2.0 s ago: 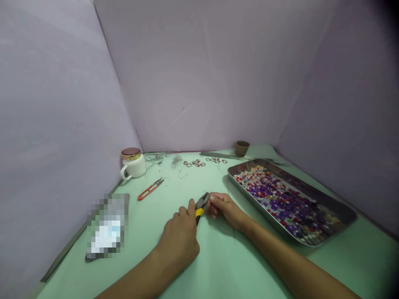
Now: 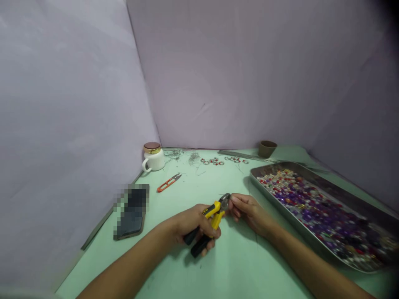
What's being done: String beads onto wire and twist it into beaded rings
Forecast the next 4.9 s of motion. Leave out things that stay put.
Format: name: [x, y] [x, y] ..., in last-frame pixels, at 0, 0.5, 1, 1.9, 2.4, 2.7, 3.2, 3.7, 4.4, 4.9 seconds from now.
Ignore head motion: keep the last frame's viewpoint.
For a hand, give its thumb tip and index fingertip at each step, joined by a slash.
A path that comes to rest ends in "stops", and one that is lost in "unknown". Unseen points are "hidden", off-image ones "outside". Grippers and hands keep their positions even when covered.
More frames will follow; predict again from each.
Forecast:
yellow and black pliers: [211, 218] [216, 211] [210, 217] [215, 214] [215, 211] [218, 208] [212, 202] [199, 196] [185, 186] [181, 191]
beaded wire ring: [231, 197] [230, 195] [230, 196] [232, 194] [230, 195] [231, 194] [231, 196] [235, 197] [233, 204] [226, 208]
left hand: [217, 237]/[224, 221] [205, 233]/[212, 198] [213, 231]/[223, 218] [211, 232]/[221, 221] [210, 230]/[218, 218] [205, 226]/[214, 201] [215, 225]/[217, 216] [201, 204]/[194, 192] [189, 190]/[181, 183] [221, 204]/[224, 207]
right hand: [231, 197]/[231, 210] [228, 196]/[228, 207] [231, 196]/[231, 209] [231, 195]/[230, 206] [231, 195]/[230, 206] [230, 194]/[229, 205] [232, 194]/[231, 204] [235, 192]/[235, 202] [238, 192]/[237, 197] [236, 196]/[232, 196]

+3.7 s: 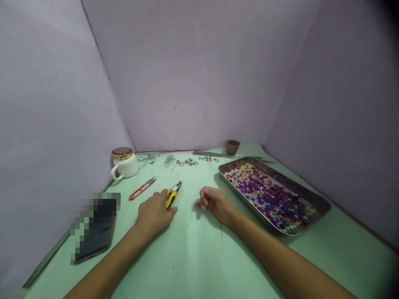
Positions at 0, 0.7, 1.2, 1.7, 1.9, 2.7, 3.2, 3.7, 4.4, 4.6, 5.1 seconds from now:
yellow and black pliers: [171, 199] [157, 190] [151, 195] stops
beaded wire ring: [203, 194] [201, 201] [194, 206] [188, 202] [189, 203] [189, 206] [191, 203] [188, 203] [186, 211] stops
left hand: [175, 206]/[168, 195] [163, 193]/[155, 188] [190, 203]/[193, 205] [182, 198]/[185, 198] [184, 199]/[186, 200] [185, 200]/[186, 202] [186, 199]/[192, 199] [182, 196]/[187, 202] [186, 208]/[188, 213] stops
right hand: [203, 190]/[203, 198] [204, 189]/[203, 194] [202, 193]/[198, 194] [198, 195]/[193, 194] [198, 195]/[192, 196] [196, 197]/[195, 203] [199, 194]/[196, 197] [197, 198]/[193, 200] [189, 203]/[190, 209] [189, 204]/[190, 209] [189, 208]/[191, 211]

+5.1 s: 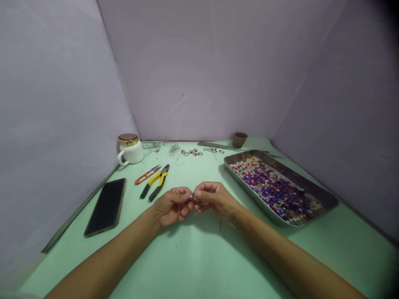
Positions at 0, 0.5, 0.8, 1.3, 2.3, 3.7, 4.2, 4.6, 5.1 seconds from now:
beaded wire ring: [193, 198] [192, 197] [193, 198] [193, 198] [194, 198] [193, 192] [194, 187] [193, 188] [193, 192]
left hand: [191, 195]/[191, 199] [192, 194]/[190, 200] [192, 196]/[189, 200] [192, 194]/[189, 199] [192, 195]/[189, 199] [199, 202]/[198, 197] [195, 193]/[194, 188] [193, 188]/[197, 194] [192, 189]/[191, 188]
right hand: [195, 193]/[196, 196] [194, 193]/[195, 195] [192, 194]/[195, 196] [194, 193]/[195, 197] [193, 196]/[194, 198] [191, 196]/[195, 188] [197, 189]/[195, 181] [195, 187]/[193, 183] [194, 189]/[195, 185]

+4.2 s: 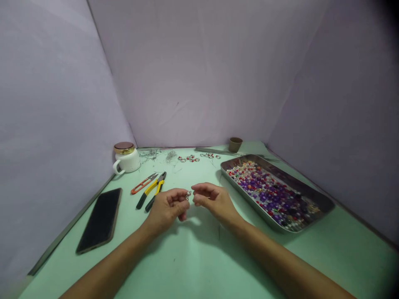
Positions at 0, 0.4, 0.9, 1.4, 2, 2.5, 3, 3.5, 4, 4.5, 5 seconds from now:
beaded wire ring: [190, 196] [189, 197] [189, 201] [189, 202] [188, 206] [189, 202] [190, 207] [190, 204] [191, 203] [191, 201] [192, 204]
right hand: [193, 199]/[191, 189] [192, 196]/[190, 192] [190, 198]/[192, 194] [190, 200]/[192, 198] [189, 207]/[192, 205] [190, 200]/[194, 199] [188, 204]/[193, 206] [189, 201]/[189, 200] [190, 201]/[190, 199] [191, 200]/[189, 199] [192, 203]/[188, 193]

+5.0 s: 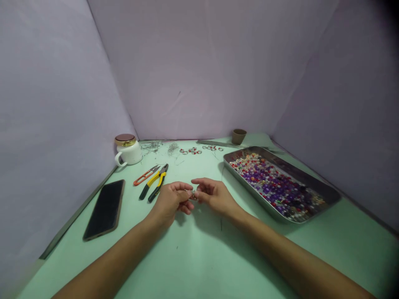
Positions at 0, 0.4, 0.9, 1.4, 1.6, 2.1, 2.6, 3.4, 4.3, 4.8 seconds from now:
yellow and black pliers: [156, 179] [156, 179] [156, 179] [160, 177] [159, 179] [165, 181] [182, 191] [187, 194] [188, 188] [187, 197]
beaded wire ring: [195, 195] [193, 193] [194, 191] [203, 181] [203, 183] [207, 178] [214, 174] [213, 177] [217, 171] [216, 174]
left hand: [193, 193]/[192, 189] [190, 188]/[187, 188] [195, 190]/[190, 191] [163, 180]/[160, 178] [164, 189]/[156, 187] [162, 196]/[167, 191] [175, 210]/[195, 197] [178, 211]/[195, 202] [179, 203]/[196, 186] [176, 218]/[201, 200]
right hand: [194, 194]/[190, 184] [195, 186]/[191, 184] [192, 191]/[192, 187] [201, 180]/[202, 179] [203, 179]/[204, 178] [207, 175]/[207, 173] [214, 173]/[213, 170] [211, 175]/[211, 173] [215, 170]/[216, 168] [215, 170]/[215, 168]

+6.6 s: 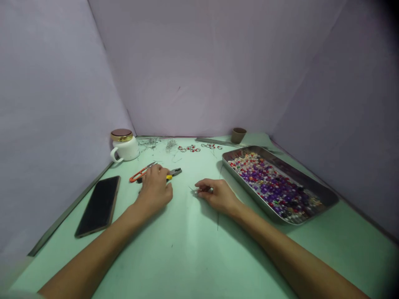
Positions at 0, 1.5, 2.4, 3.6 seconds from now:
left hand: [169, 183]/[171, 177] [187, 197]/[188, 199] [191, 199]/[191, 201] [196, 194]/[193, 193]
right hand: [200, 193]/[194, 187] [198, 195]/[192, 187] [200, 200]/[197, 197] [197, 191]/[200, 185]

